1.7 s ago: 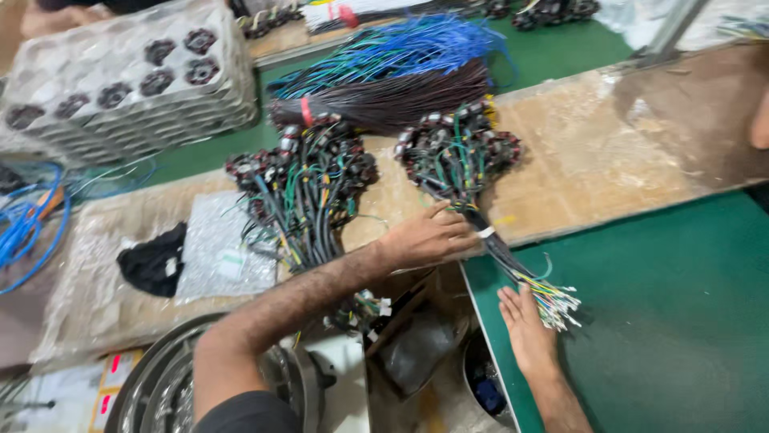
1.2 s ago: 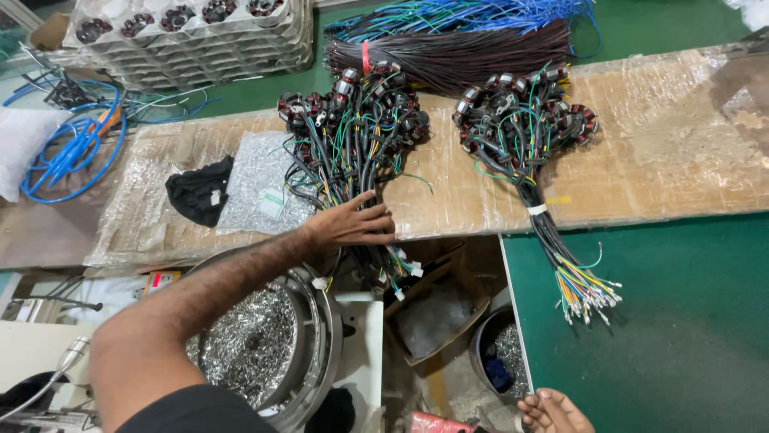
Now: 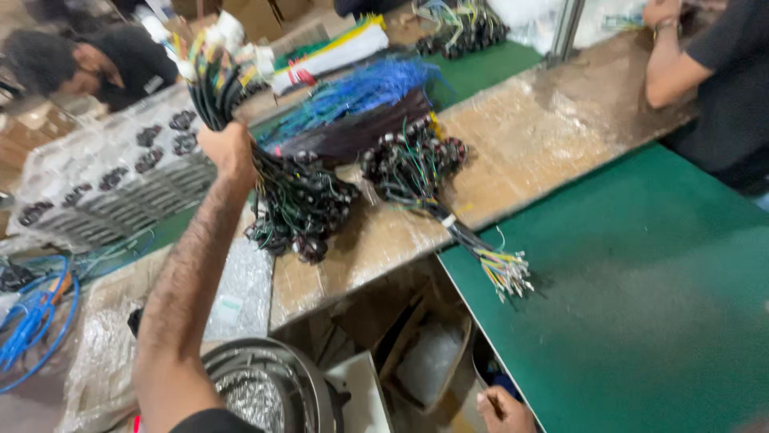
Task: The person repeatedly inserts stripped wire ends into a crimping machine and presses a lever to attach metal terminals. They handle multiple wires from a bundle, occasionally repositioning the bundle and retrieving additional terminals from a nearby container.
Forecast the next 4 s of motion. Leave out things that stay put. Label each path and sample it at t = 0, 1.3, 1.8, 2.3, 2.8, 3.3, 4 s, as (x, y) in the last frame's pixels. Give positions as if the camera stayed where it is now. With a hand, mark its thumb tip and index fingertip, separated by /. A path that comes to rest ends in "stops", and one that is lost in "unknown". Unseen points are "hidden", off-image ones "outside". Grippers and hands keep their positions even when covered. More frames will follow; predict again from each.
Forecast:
bundle of stator coils with black cables and white connectors: (267, 168) (680, 288) (713, 400) outside outside (654, 426) (670, 408)
left hand: (250, 94)/(240, 95) (729, 236)/(735, 208) outside outside outside outside outside
right hand: (460, 369)/(480, 354) (570, 343)/outside outside/(646, 429) outside outside (489, 416)/(489, 408) (574, 351)/(595, 331)

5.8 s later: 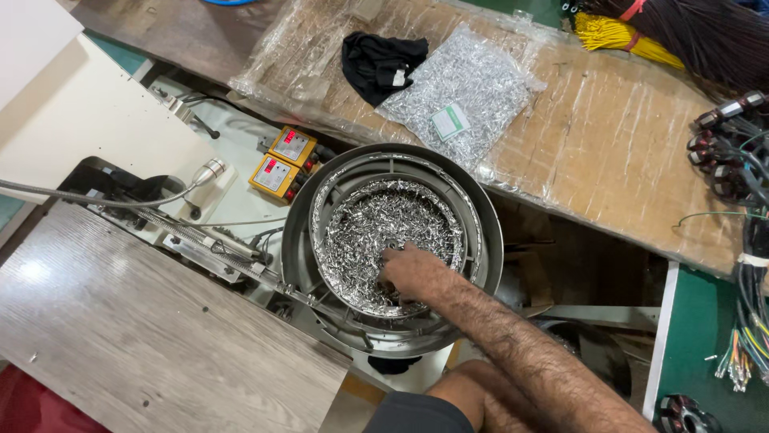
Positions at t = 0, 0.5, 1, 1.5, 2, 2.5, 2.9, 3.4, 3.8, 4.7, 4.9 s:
handful of small silver terminals: hidden (399, 277) (617, 382) outside outside outside stops
right hand: (400, 293)/(385, 286) (403, 282)/(392, 273) (632, 397)/(608, 374) outside outside outside outside outside outside outside outside

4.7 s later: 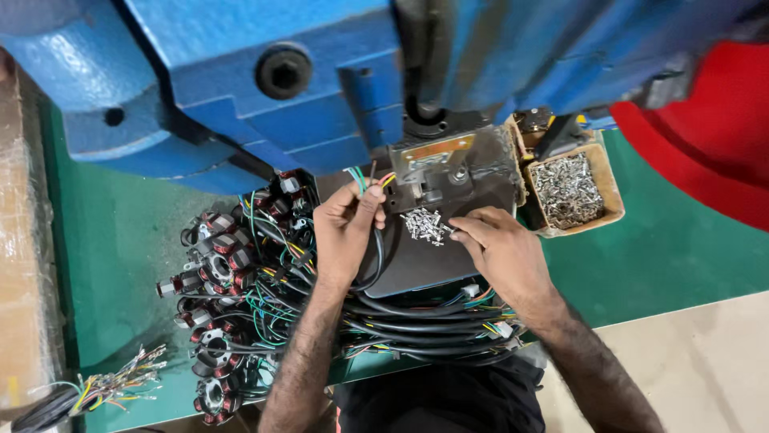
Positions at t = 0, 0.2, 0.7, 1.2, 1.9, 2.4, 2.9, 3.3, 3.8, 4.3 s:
left hand: (375, 191)/(382, 191) (366, 188)/(371, 189) (385, 184)/(380, 178) (388, 181)/(382, 176) (390, 179)/(384, 174) (394, 198)/(402, 196) (393, 187)/(390, 175) stops
right hand: (456, 238)/(455, 224) (478, 242)/(481, 233) (456, 193)/(451, 184) (441, 188)/(437, 181) (440, 178)/(432, 174) (447, 189)/(442, 176) (458, 223)/(457, 212) (444, 181)/(439, 172) (439, 182)/(432, 177) (440, 179)/(432, 174)

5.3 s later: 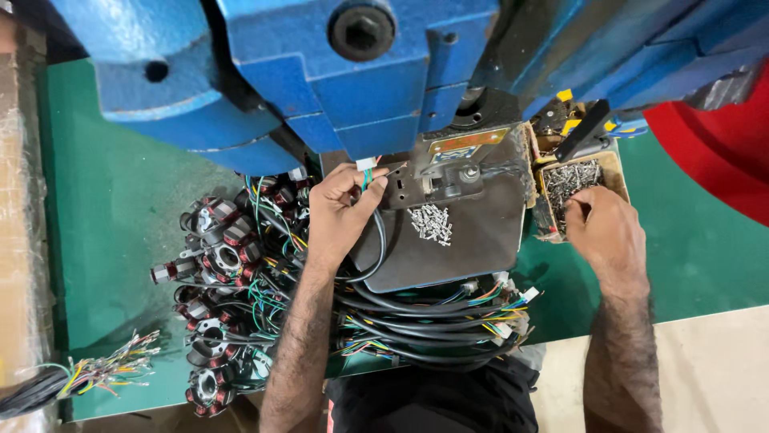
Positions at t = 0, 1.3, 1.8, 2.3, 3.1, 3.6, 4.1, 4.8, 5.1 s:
black stator cable with white connector: (382, 247) (389, 250) (389, 249) (389, 250) (389, 251) (358, 228) (353, 201) stops
black stator cable with white connector: hidden hidden hidden hidden hidden hidden hidden (400, 336) (379, 330)
left hand: (381, 182)/(384, 172) (403, 186)/(404, 173) (403, 186)/(404, 175) (404, 186)/(404, 175) (404, 188)/(404, 176) (306, 169)/(309, 176) (328, 178)/(314, 162) (436, 347)/(434, 331) (424, 331)/(420, 324)
right hand: (575, 200)/(579, 198) (454, 184)/(450, 178) (446, 187)/(446, 177) (447, 184)/(441, 177) (450, 182)/(440, 174) (496, 189)/(486, 177) (574, 205)/(586, 197) (571, 208)/(578, 207) (578, 199)/(586, 200)

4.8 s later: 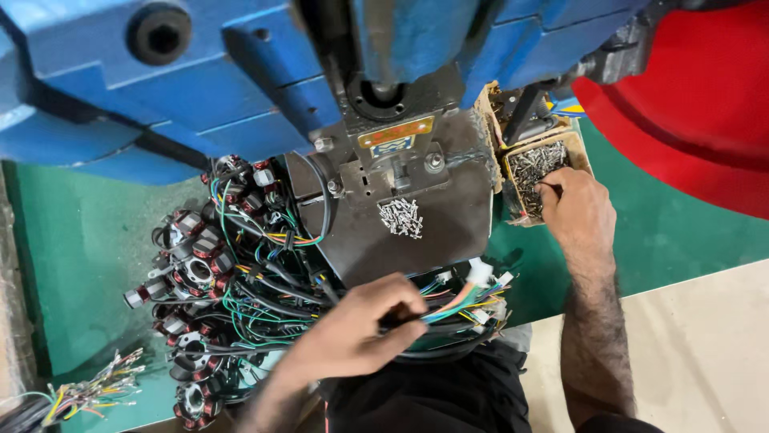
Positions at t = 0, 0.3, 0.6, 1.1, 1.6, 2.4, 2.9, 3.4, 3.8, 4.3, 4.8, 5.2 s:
black stator cable with white connector: (379, 325) (353, 322) (375, 309) (384, 307) (379, 299) (357, 248) (361, 246) (361, 247) (360, 247) (338, 211) (331, 215) (331, 215)
left hand: (415, 332)/(412, 317) (398, 317)/(394, 311) (412, 271)/(417, 269) (424, 280)/(422, 266) (427, 262)/(435, 242) (350, 175)/(347, 166) (362, 180)/(360, 169) (362, 180)/(360, 170) (356, 177)/(354, 169) (266, 141)/(252, 136) (402, 308)/(406, 290) (401, 305)/(403, 296)
right hand: (542, 186)/(548, 184) (548, 176)/(556, 176) (556, 171)/(563, 165) (454, 255)/(444, 232) (456, 268)/(449, 254) (427, 183)/(421, 167) (422, 177)/(417, 174) (423, 173)/(413, 173) (417, 170)/(408, 165) (488, 213)/(490, 199) (543, 191)/(549, 187) (544, 186)/(550, 183)

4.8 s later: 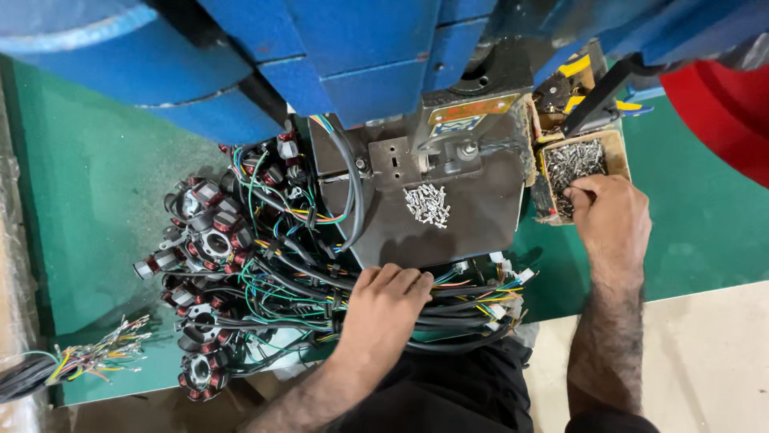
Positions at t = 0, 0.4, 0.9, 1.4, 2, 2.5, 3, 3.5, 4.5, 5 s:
black stator cable with white connector: (384, 292) (384, 291) (369, 268) (342, 222) (356, 238) (350, 229) (356, 231) (352, 240) (356, 229) (340, 223)
left hand: (420, 297)/(425, 278) (419, 294)/(423, 285) (416, 258)/(427, 253) (369, 170)/(379, 173) (383, 170)/(384, 166) (384, 167)/(383, 163) (390, 166)/(390, 156) (379, 169)/(380, 170) (391, 162)/(391, 151) (375, 157)/(380, 140)
right hand: (571, 189)/(577, 185) (573, 184)/(580, 181) (467, 223)/(467, 210) (455, 206)/(447, 198) (481, 211)/(489, 198) (470, 172)/(464, 159) (444, 166)/(442, 157) (443, 162)/(439, 155) (448, 154)/(436, 151) (491, 155)/(485, 145)

